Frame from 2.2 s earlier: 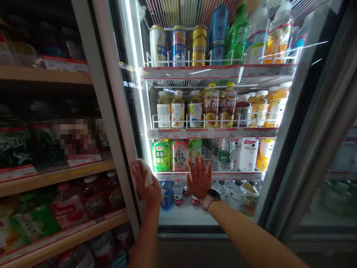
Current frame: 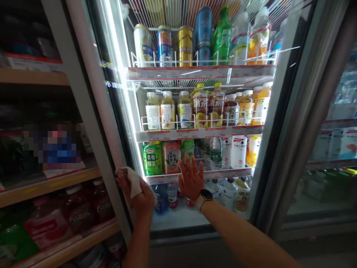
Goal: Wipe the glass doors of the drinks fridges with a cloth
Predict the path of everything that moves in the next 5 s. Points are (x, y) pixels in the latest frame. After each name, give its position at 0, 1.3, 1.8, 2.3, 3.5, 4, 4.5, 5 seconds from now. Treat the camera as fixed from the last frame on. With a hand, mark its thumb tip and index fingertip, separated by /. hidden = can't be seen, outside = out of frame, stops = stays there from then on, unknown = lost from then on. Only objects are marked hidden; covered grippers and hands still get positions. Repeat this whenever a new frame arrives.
white cleaning cloth: (132, 182) (156, 184) (162, 179) (127, 186) (171, 175) (139, 182) (159, 178) (167, 177)
left hand: (144, 182)/(130, 173) (159, 185)/(153, 176) (169, 186)/(165, 174) (136, 185)/(121, 179) (174, 180)/(170, 169) (150, 183)/(140, 174) (161, 181)/(159, 171) (170, 182)/(168, 171)

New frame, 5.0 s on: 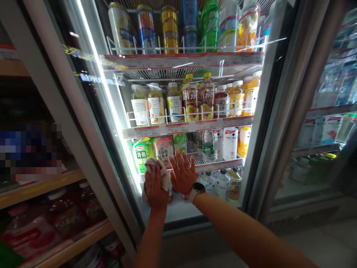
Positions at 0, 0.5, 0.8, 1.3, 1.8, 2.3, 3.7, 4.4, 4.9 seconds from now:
white cleaning cloth: (158, 174) (115, 181) (156, 172) (126, 178) (163, 172) (140, 176) (132, 177) (142, 180) (144, 174)
left hand: (161, 179)/(158, 168) (126, 183)/(112, 175) (161, 178)/(157, 168) (134, 181)/(126, 172) (166, 177)/(164, 167) (150, 177)/(142, 168) (139, 181)/(134, 171) (147, 183)/(142, 173) (147, 180)/(148, 168)

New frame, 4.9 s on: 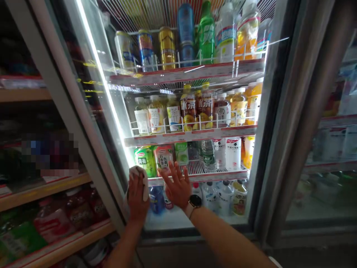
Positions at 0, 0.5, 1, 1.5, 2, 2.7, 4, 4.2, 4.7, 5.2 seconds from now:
white cleaning cloth: (140, 182) (177, 143) (189, 156) (186, 157) (189, 184) (193, 194) (186, 171) (194, 201) (194, 166) (197, 180)
left hand: (144, 187)/(143, 176) (180, 147)/(186, 130) (185, 161)/(196, 152) (189, 164)/(194, 152) (186, 186)/(197, 178) (189, 195)/(200, 190) (187, 174)/(192, 162) (192, 201)/(203, 196) (191, 170)/(201, 156) (191, 181)/(204, 173)
right hand: (167, 183)/(160, 170) (220, 180)/(228, 166) (216, 186)/(226, 172) (211, 184)/(224, 172) (214, 182)/(225, 171) (215, 183)/(225, 172) (215, 183)/(223, 171) (216, 183)/(223, 170) (216, 183)/(224, 171) (214, 184)/(218, 170)

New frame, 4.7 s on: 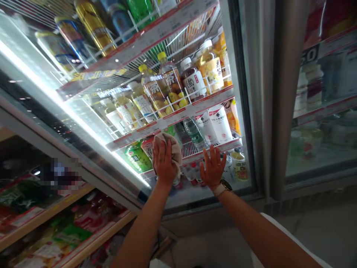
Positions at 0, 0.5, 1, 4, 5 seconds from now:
white cleaning cloth: (170, 154) (180, 165) (180, 168) (156, 238) (143, 172)
left hand: (170, 158)/(171, 144) (176, 167)/(184, 157) (186, 176)/(186, 163) (141, 246)/(150, 218) (133, 210)/(126, 201)
right hand: (202, 162)/(205, 149) (201, 163)/(202, 149) (202, 163)/(202, 150) (164, 231)/(167, 226) (137, 180)/(136, 166)

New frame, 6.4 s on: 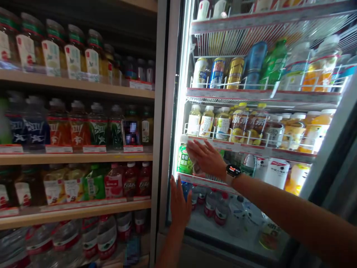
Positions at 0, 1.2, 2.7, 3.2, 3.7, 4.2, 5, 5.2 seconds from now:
white cleaning cloth: (197, 153) (201, 191) (210, 200) (233, 175) (277, 202) (291, 199) (290, 188) (261, 200)
left hand: (189, 191)/(178, 177) (194, 194)/(184, 173) (196, 196)/(184, 173) (195, 196)/(183, 172) (199, 198)/(187, 173) (237, 186)/(244, 173) (242, 188)/(248, 176) (243, 188)/(248, 176)
right hand: (198, 159)/(186, 149) (202, 199)/(191, 192) (214, 205)/(201, 199) (234, 183)/(222, 174) (268, 208)/(268, 194) (279, 205)/(287, 192) (273, 190)/(279, 178) (255, 203)/(250, 192)

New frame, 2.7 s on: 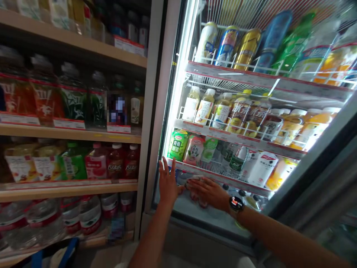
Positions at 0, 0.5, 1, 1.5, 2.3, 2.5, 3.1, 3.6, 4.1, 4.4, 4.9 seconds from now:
white cleaning cloth: (197, 188) (224, 165) (261, 193) (274, 191) (276, 181) (246, 190) (239, 195) (267, 190) (281, 191) (274, 193) (254, 198)
left hand: (184, 182)/(174, 159) (183, 183)/(173, 159) (186, 185)/(177, 160) (226, 176)/(235, 165) (230, 178)/(238, 167) (231, 179)/(238, 167) (229, 178)/(236, 166) (230, 179)/(239, 167) (231, 179)/(240, 168) (232, 179)/(239, 167) (228, 178)/(234, 166)
right hand: (200, 192)/(188, 186) (224, 173)/(213, 164) (251, 198)/(254, 186) (262, 195)/(273, 185) (260, 182)/(268, 172) (240, 192)/(238, 182) (235, 196)/(231, 187) (251, 191)/(258, 181) (266, 192)/(276, 183) (259, 194)/(272, 185) (246, 199)/(241, 189)

